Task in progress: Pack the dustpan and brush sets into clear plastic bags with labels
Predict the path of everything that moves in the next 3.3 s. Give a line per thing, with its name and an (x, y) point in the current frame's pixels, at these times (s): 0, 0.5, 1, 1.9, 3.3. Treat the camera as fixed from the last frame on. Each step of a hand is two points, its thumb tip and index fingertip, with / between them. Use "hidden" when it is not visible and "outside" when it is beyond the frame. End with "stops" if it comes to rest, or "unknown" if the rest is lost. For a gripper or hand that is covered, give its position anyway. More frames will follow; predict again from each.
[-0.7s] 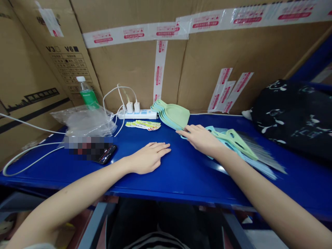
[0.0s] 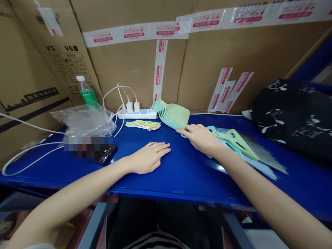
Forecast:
left hand: (159, 160)/(171, 152) (159, 160)/(170, 152) (159, 160)/(171, 152) (161, 155)/(163, 154) (162, 155)/(164, 154)

